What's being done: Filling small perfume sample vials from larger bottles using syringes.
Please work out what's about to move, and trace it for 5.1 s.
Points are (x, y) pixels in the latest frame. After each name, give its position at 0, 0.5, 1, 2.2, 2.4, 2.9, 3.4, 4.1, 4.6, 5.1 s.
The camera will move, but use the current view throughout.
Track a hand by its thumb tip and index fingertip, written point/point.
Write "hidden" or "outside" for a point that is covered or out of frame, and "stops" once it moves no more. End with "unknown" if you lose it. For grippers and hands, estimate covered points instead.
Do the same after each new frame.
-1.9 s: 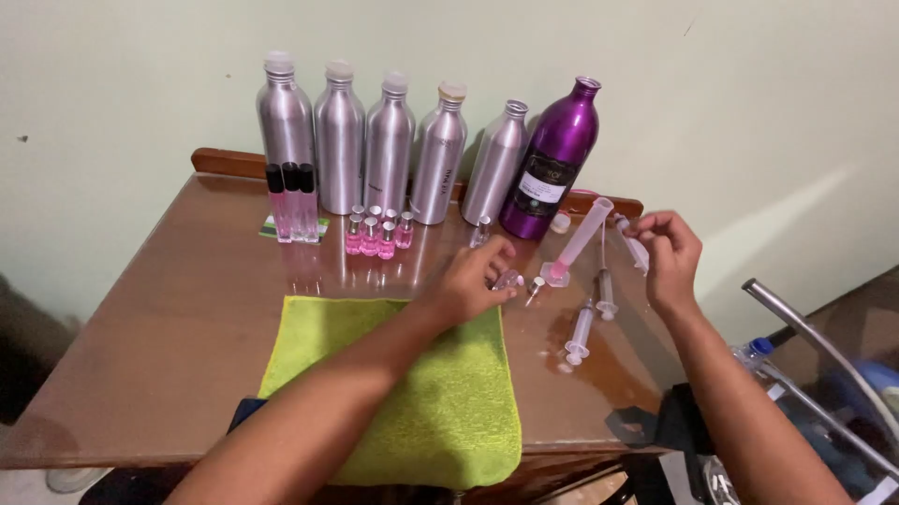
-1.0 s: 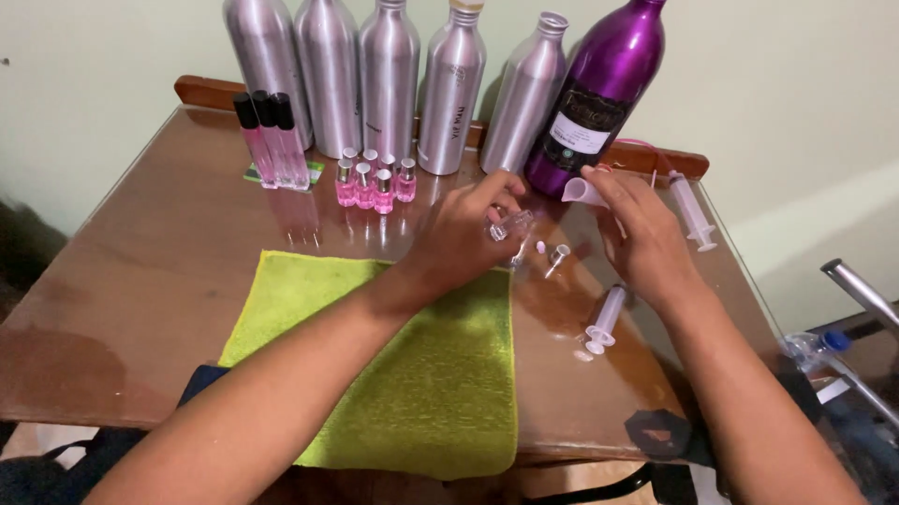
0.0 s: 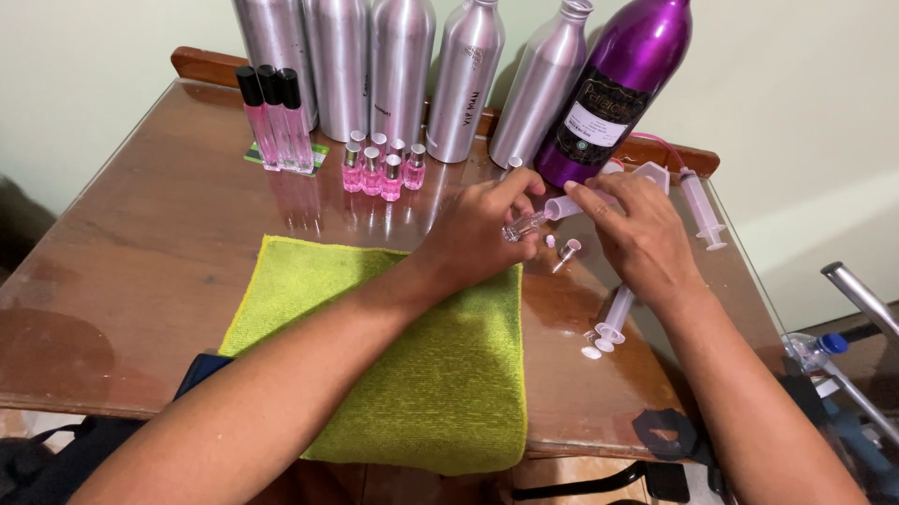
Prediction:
small clear glass vial: (523, 226) (523, 227) (523, 228) (529, 228) (531, 231) (530, 235) (527, 237) (522, 241) (526, 240) (544, 255)
translucent plastic measuring cylinder: (601, 196) (600, 195) (600, 195) (620, 192) (648, 177) (619, 196) stops
clear plastic syringe: (615, 317) (615, 317) (615, 317) (615, 317) (615, 317) (615, 317) (615, 317) (615, 317) (630, 292) (650, 177)
left hand: (535, 243)/(543, 197) (532, 243)/(540, 202) (532, 243)/(542, 203) (537, 243)/(542, 201) (538, 247)/(541, 200) (543, 257)/(541, 213) (534, 254)/(539, 207) (533, 263)/(533, 220) (533, 264)/(533, 218) (552, 281)/(558, 228)
right hand: (597, 203)/(569, 188) (598, 204)/(566, 188) (599, 203)/(564, 187) (598, 195)/(609, 159) (639, 180)/(682, 145) (648, 179)/(705, 147) (587, 213)/(587, 206) (654, 325)/(608, 285) (636, 324)/(600, 286) (700, 154)/(661, 154)

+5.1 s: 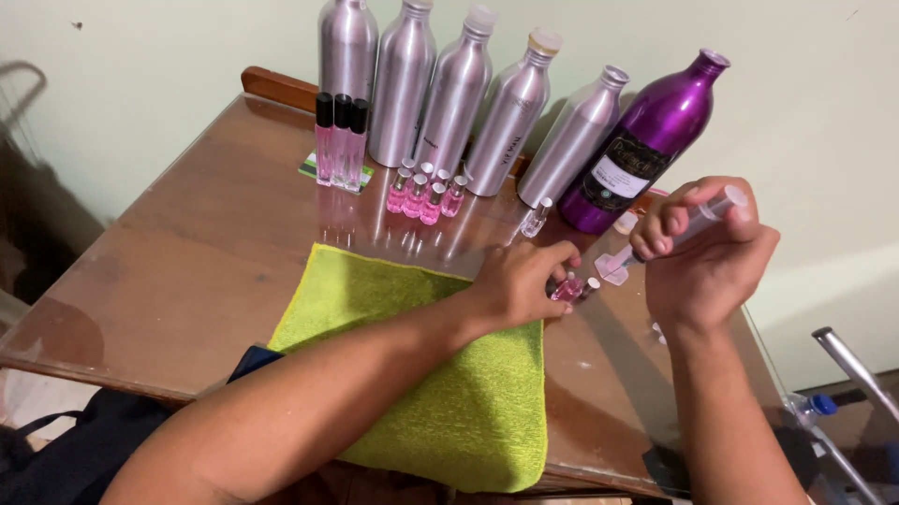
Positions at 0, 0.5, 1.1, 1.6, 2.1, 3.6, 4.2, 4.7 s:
small clear glass vial: (566, 289) (567, 292) (567, 291) (570, 292) (570, 292) (568, 293) (565, 290) (586, 279)
clear plastic syringe: (681, 229) (665, 236) (641, 245) (627, 251) (631, 242) (621, 232) (606, 248) (608, 248)
left hand: (572, 313)/(580, 266) (574, 318)/(580, 270) (566, 314)/(573, 274) (565, 311)/(570, 273) (566, 314)/(575, 272) (563, 312)/(565, 279) (566, 304)/(569, 282) (617, 276)/(597, 270)
right hand: (724, 214)/(690, 210) (692, 227)/(668, 220) (671, 232)/(636, 224) (652, 237)/(620, 230) (656, 220)/(632, 209) (649, 206)/(626, 203) (638, 227)/(619, 214) (630, 234)/(601, 218)

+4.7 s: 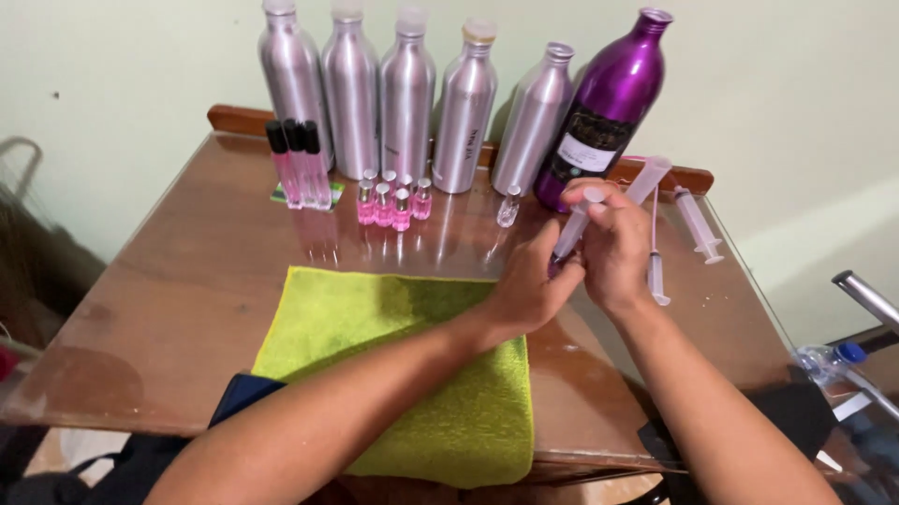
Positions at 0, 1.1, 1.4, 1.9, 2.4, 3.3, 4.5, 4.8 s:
clear plastic syringe: (573, 230) (585, 224) (589, 220) (593, 215) (589, 214) (577, 228) (677, 231) (658, 230)
left hand: (586, 258)/(567, 253) (591, 247)/(579, 259) (590, 249)/(584, 260) (590, 249)/(580, 260) (587, 245)/(571, 262) (575, 291)/(564, 259) (563, 303)/(558, 276) (564, 302)/(558, 278)
right hand: (594, 212)/(565, 201) (608, 189)/(586, 178) (613, 188)/(600, 172) (623, 176)/(606, 162) (619, 175)/(597, 163) (594, 207)/(575, 198) (751, 184)/(699, 234) (711, 182)/(694, 226)

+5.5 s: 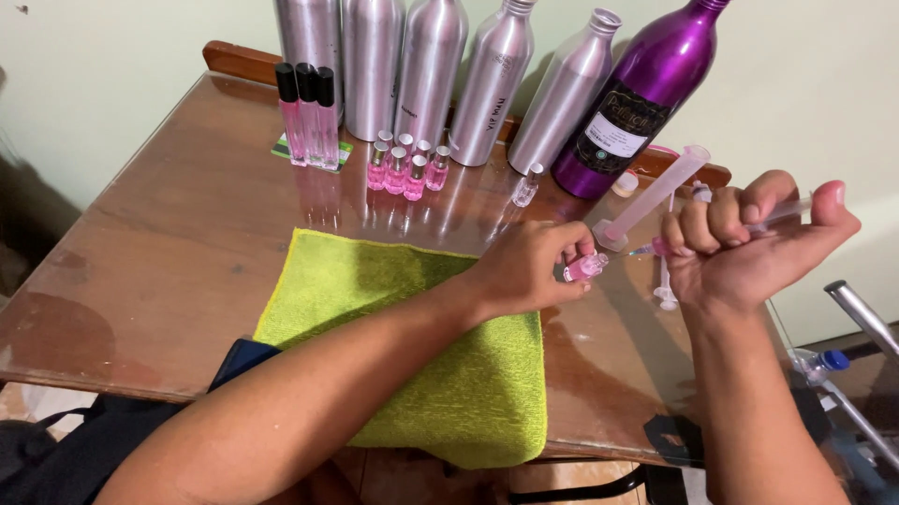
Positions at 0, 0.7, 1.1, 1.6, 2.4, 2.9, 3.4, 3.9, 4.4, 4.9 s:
small clear glass vial: (584, 267) (585, 269) (584, 269) (585, 271) (586, 270) (581, 261) (543, 230) stops
clear plastic syringe: (725, 230) (720, 230) (735, 234) (702, 227) (727, 225) (741, 212) (688, 280) (645, 335) stops
tiny white vial plug: hidden hidden hidden hidden hidden hidden (565, 245) (565, 245) (559, 233) (553, 221)
left hand: (587, 287)/(583, 263) (585, 290)/(584, 267) (586, 293)/(586, 265) (588, 295)/(589, 263) (589, 292)/(592, 265) (588, 286)/(585, 265) (544, 245)/(542, 229) (541, 251)/(535, 233) (549, 253)/(537, 231) (548, 256)/(538, 240)
right hand: (826, 188)/(748, 228) (849, 196)/(735, 232) (824, 195)/(754, 230) (779, 173)/(726, 210) (809, 183)/(747, 216) (843, 183)/(755, 192) (597, 284)/(598, 305) (570, 253)/(570, 225) (580, 240)/(560, 224) (561, 222)/(557, 214)

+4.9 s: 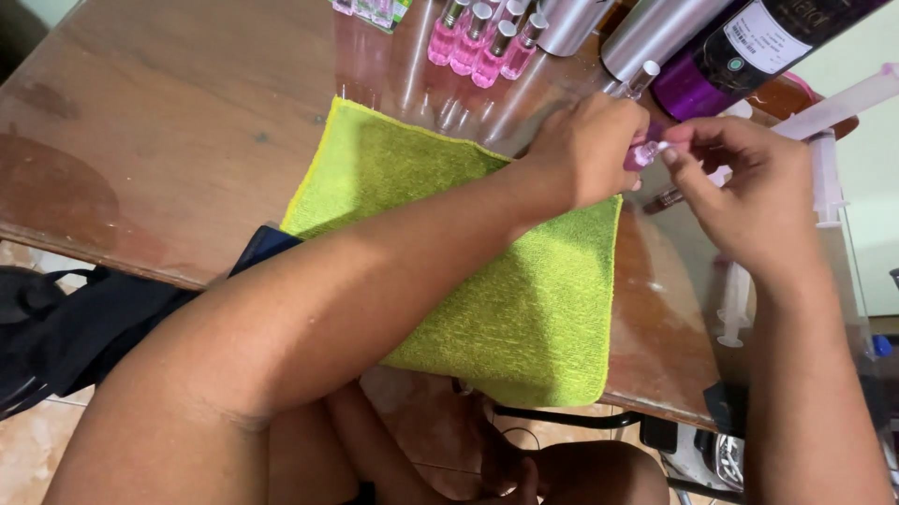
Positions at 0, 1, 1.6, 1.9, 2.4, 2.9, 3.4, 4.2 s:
right hand: (671, 148)/(669, 137) (656, 148)/(666, 131) (649, 147)/(661, 132) (652, 144)/(658, 134) (655, 150)/(658, 134) (660, 151)/(666, 130) (692, 199)/(679, 189) (654, 139)/(668, 124)

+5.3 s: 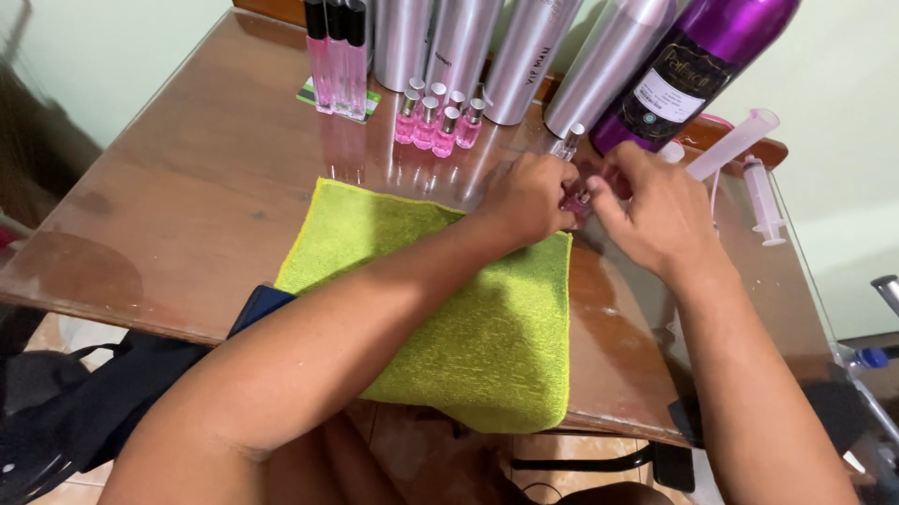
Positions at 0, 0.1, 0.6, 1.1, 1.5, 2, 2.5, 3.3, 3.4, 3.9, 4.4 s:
small clear glass vial: (575, 205) (572, 204) (575, 201) (549, 160) (505, 120) hidden hidden hidden hidden (466, 143) (466, 143)
silver vial cap: (584, 195) (587, 185) (573, 167) (559, 148) (509, 107) (493, 135) hidden hidden hidden (473, 123) (473, 123)
empty glass vial with silver cap: (567, 143) (567, 143) (567, 143) (567, 143) (567, 143) (567, 143) (567, 143) (567, 143) (567, 143) (567, 143) (594, 175)
left hand: (572, 221)/(572, 200) (573, 220)/(573, 199) (578, 222)/(578, 204) (552, 180)/(552, 160) (502, 142)/(494, 113) (477, 145)/(476, 114) (467, 122)/(472, 111) (472, 121)/(484, 112) (475, 122)/(485, 111) (574, 189)/(612, 131) (579, 197)/(582, 205)
right hand: (591, 183)/(609, 176) (582, 184)/(601, 191) (591, 188)/(613, 197) (608, 170)/(624, 168) (602, 179)/(617, 170) (596, 190)/(607, 186) (593, 193)/(603, 188) (592, 189)/(604, 187) (593, 192)/(604, 188) (597, 187)/(606, 183) (618, 173)/(628, 141)

